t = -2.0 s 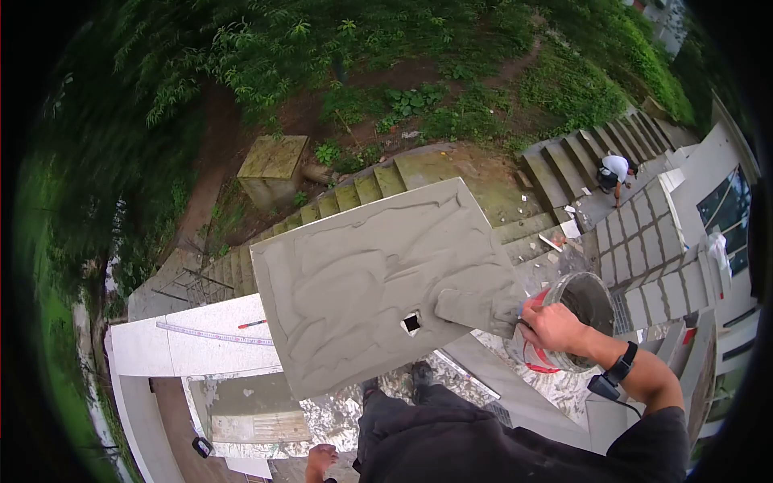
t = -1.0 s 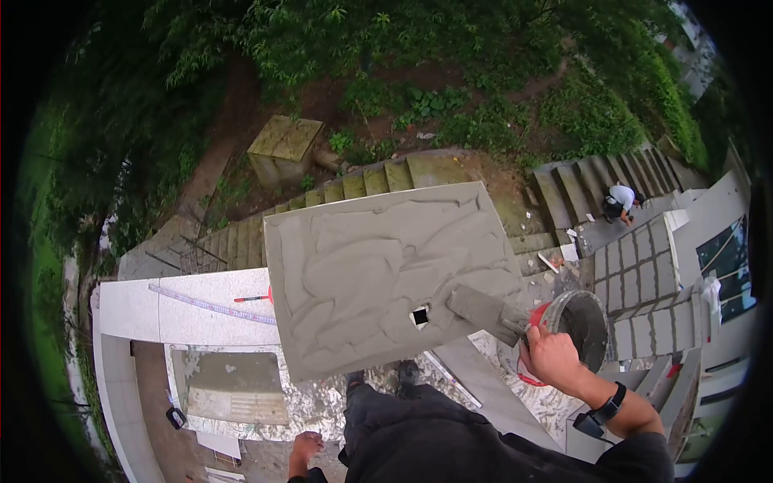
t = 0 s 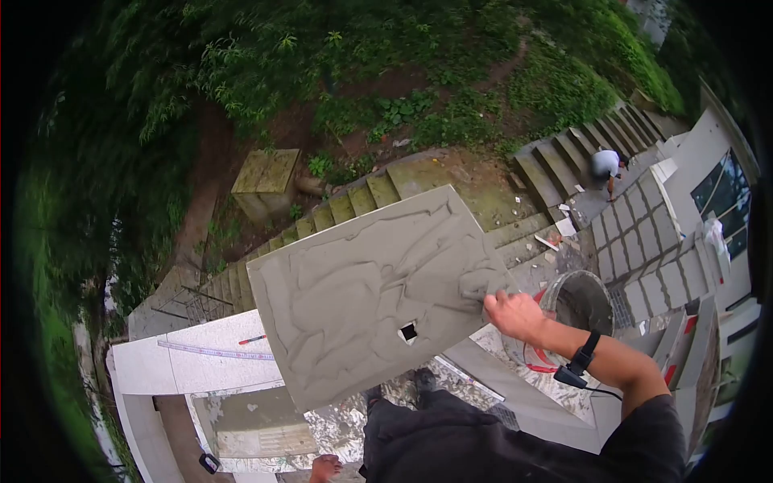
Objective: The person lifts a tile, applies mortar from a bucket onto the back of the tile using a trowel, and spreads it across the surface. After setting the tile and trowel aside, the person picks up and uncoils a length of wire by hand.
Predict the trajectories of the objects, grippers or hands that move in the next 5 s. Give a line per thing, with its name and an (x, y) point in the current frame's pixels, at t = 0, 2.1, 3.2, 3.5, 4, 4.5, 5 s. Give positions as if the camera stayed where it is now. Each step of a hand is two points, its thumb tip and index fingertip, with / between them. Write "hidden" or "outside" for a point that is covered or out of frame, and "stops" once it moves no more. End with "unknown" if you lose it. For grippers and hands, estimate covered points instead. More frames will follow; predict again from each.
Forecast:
steel trowel with red handle: (483, 290) (443, 249) (334, 285) (306, 319) (323, 349) (378, 334) (444, 306)
left hand: (333, 456)/(336, 456) (336, 463)/(337, 460) (321, 460)/(325, 460) (315, 462)/(319, 463) (309, 457)/(312, 457) (311, 455)/(314, 456) (309, 439)/(311, 440)
right hand: (488, 311)/(497, 303) (445, 259)/(452, 269) (347, 295)/(362, 293) (327, 320)/(341, 320) (349, 357)/(359, 349) (391, 342)/(400, 332) (453, 315)/(462, 310)

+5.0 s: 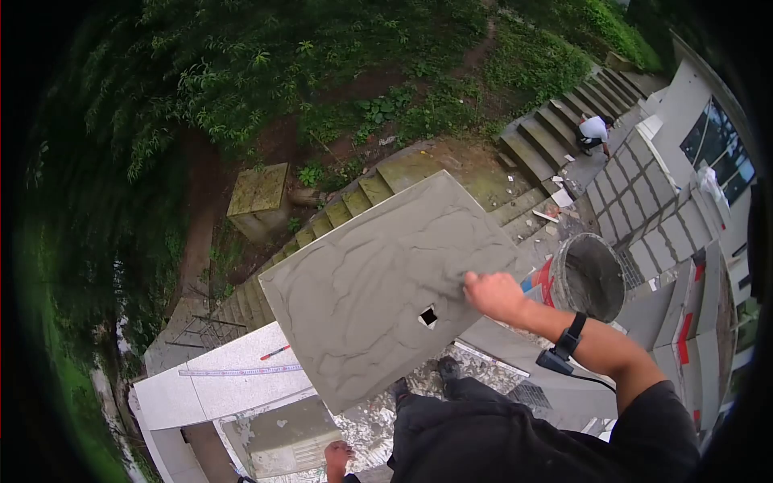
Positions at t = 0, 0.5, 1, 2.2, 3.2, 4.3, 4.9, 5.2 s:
steel trowel with red handle: (459, 284) (476, 297) (606, 276) (613, 287) (590, 262) (574, 283) (596, 277) (619, 274)
left hand: (345, 443)/(347, 444) (350, 442)/(353, 441) (436, 364)/(439, 366) (361, 436)/(365, 438) (347, 458)/(347, 455) (398, 440)/(395, 442) (396, 431)/(396, 431) (389, 424)/(390, 424)
right hand: (470, 291)/(478, 286) (506, 316)/(515, 306) (614, 289)/(614, 289) (629, 305)/(633, 311) (604, 308)/(611, 302) (587, 292)/(583, 287) (613, 289)/(617, 292) (631, 293)/(635, 298)

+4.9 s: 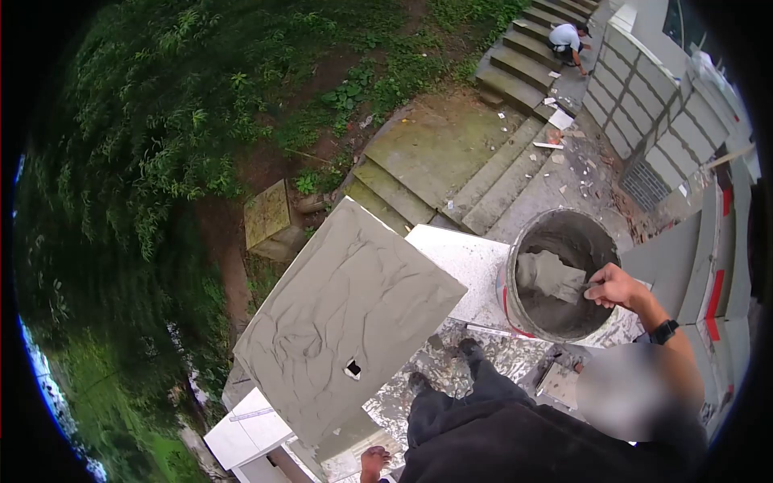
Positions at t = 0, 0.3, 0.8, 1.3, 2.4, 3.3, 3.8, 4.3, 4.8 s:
steel trowel with red handle: (563, 281) (591, 281) (594, 305) (588, 315) (349, 351) (276, 368) (294, 432) (315, 426) (378, 353)
left hand: (382, 448)/(384, 448) (378, 442)/(381, 441) (360, 450)/(364, 446) (360, 442)/(364, 441) (370, 470)/(372, 473) (361, 466)/(364, 465) (378, 473)/(379, 474) (370, 465)/(373, 464) (367, 463)/(370, 462)
right hand: (589, 296)/(596, 299) (612, 308)/(618, 315) (601, 334)/(604, 346) (596, 342)/(597, 354) (358, 365)/(366, 375) (285, 377)/(295, 380) (298, 434)/(309, 430) (325, 433)/(331, 425) (393, 360)/(410, 352)

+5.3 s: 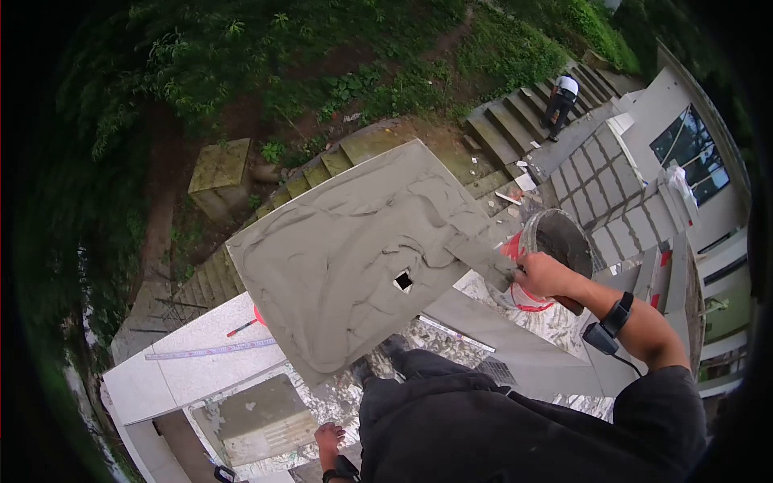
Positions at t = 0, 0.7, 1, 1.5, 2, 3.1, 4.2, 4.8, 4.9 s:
steel trowel with red handle: (489, 263) (501, 238) (450, 247) (458, 206) (397, 205) (374, 229) (390, 277) (406, 332) (433, 323)
right hand: (517, 277)/(525, 277) (522, 262)/(530, 257) (472, 262)/(472, 273) (469, 215)/(473, 222) (434, 219)/(440, 213) (396, 226)/(400, 222) (423, 285)/(432, 288) (440, 340)/(447, 334) (463, 339)/(473, 331)

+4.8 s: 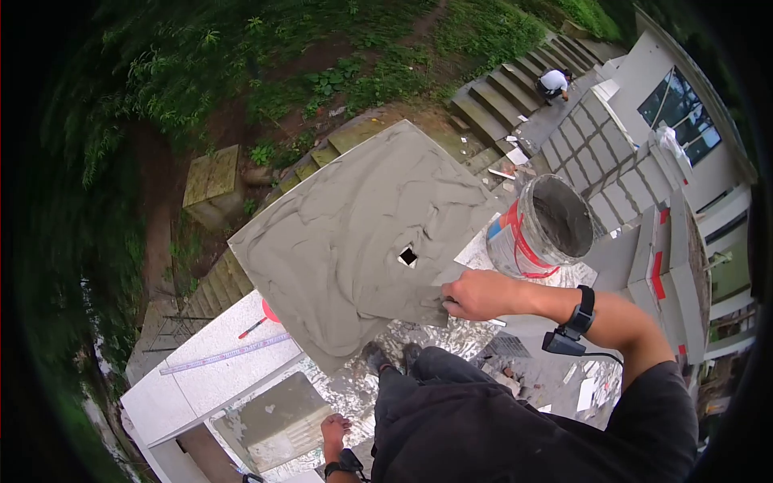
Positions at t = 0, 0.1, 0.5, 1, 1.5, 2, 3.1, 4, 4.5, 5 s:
steel trowel with red handle: (417, 303) (442, 291) (468, 284) (448, 310) (482, 276) (481, 275) (402, 330) (434, 315) (449, 271) (304, 256)
left hand: (340, 416)/(343, 416) (343, 415)/(346, 415) (349, 430)/(351, 429) (340, 459)/(342, 459) (345, 456)/(346, 455) (345, 450)/(346, 450) (332, 444)/(334, 443) (312, 419)/(314, 421) (308, 421)/(312, 421) (315, 433)/(319, 432)
right hand: (451, 307)/(458, 301) (474, 304)/(482, 295) (489, 308)/(495, 309) (458, 332)/(464, 331) (489, 301)/(495, 305) (491, 297)/(494, 299) (427, 356)/(438, 355) (448, 344)/(457, 348) (468, 296)/(478, 308) (328, 255)/(345, 259)

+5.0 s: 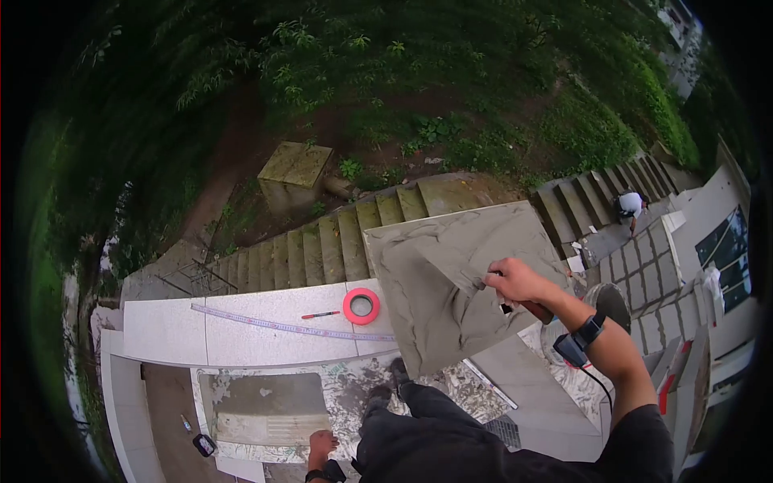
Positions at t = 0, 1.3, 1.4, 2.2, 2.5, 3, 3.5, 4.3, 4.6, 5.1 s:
steel trowel with red handle: (465, 272) (392, 256) (408, 251) (492, 257) (506, 275) (554, 285) (566, 308) (562, 263) (576, 294) (540, 252)
left hand: (329, 432)/(333, 432) (342, 438)/(345, 439) (341, 439)/(343, 440) (339, 431)/(341, 430) (340, 429)/(342, 429) (345, 428)/(347, 425) (348, 421)/(347, 421) (344, 419)/(344, 419) (351, 424)/(352, 424) (346, 414)/(349, 414)
right hand: (488, 278)/(494, 286) (420, 258)/(426, 255) (436, 254)/(444, 249) (510, 268)/(516, 267) (525, 293)/(531, 291) (564, 297)/(565, 297) (582, 325)/(586, 327) (577, 275)/(579, 280) (581, 305)/(580, 313) (548, 265)/(551, 269)

